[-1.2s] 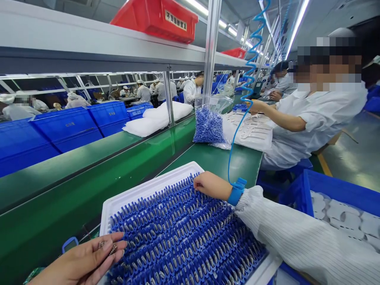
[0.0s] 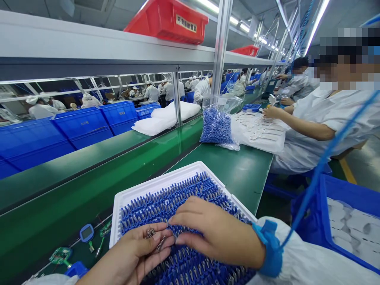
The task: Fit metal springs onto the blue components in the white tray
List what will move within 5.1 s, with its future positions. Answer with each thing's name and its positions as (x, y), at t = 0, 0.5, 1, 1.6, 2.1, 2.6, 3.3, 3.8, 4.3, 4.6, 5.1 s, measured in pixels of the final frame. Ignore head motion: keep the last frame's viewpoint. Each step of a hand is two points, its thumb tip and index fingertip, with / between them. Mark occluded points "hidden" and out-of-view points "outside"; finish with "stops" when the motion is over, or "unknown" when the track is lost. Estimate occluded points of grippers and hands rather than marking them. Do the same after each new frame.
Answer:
bunch of small metal springs: (154, 237) (160, 237) (179, 246) (185, 270) (189, 269) hidden hidden (173, 251) (172, 250) (171, 249) (168, 233)
left hand: (165, 234)/(167, 223) (170, 245)/(172, 237) (185, 233)/(178, 255) (197, 252)/(182, 272) (196, 263)/(189, 277) (197, 253)/(189, 273) unknown
right hand: (178, 235)/(171, 226) (179, 250)/(174, 253) (192, 243)/(188, 250) (192, 262)/(193, 272) (194, 270)/(203, 278) (203, 258)/(204, 276) (206, 222)/(201, 225) (209, 181)/(204, 185) (210, 182)/(204, 184) (207, 184)/(204, 186) (197, 208)/(196, 199)

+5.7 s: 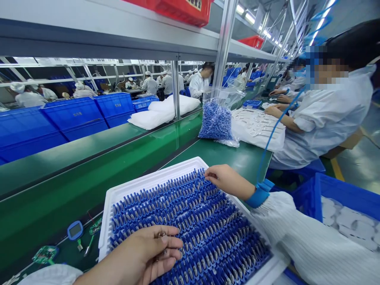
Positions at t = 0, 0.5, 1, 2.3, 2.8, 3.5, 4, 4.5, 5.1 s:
bunch of small metal springs: (161, 236) (158, 232) (158, 224) (162, 229) (160, 225) (171, 231) (171, 232) hidden hidden
small metal spring: hidden hidden hidden hidden hidden hidden (184, 236) (227, 193) hidden
left hand: (172, 237)/(178, 231) (174, 229)/(175, 232) (171, 222)/(173, 220) (168, 222)/(172, 222) (168, 227)/(170, 220) (187, 228)/(184, 239) (188, 230)/(183, 239) (174, 226)/(175, 230) (173, 228)/(174, 231)
right hand: (208, 177)/(206, 180) (207, 180)/(205, 184) (206, 181)/(204, 185) (210, 176)/(207, 180) (208, 180)/(206, 184) (181, 251)/(175, 244) (190, 228)/(190, 228) (232, 194)/(229, 194) (234, 196)/(229, 195)

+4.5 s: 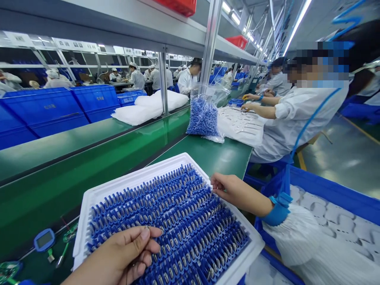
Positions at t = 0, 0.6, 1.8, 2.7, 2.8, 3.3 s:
bunch of small metal springs: hidden hidden (176, 247) (174, 239) (166, 247) (173, 229)
small metal spring: hidden hidden hidden (177, 237) (177, 235) (176, 228)
left hand: (157, 227)/(159, 230) (156, 229)/(158, 232) (190, 243)/(179, 264) (179, 238)/(178, 267) (179, 237)/(178, 266) (177, 227)/(180, 252)
right hand: (216, 189)/(214, 189) (219, 190)/(213, 190) (176, 252)/(173, 251) (181, 237)/(170, 245) (182, 236)/(171, 243) (182, 230)/(177, 234)

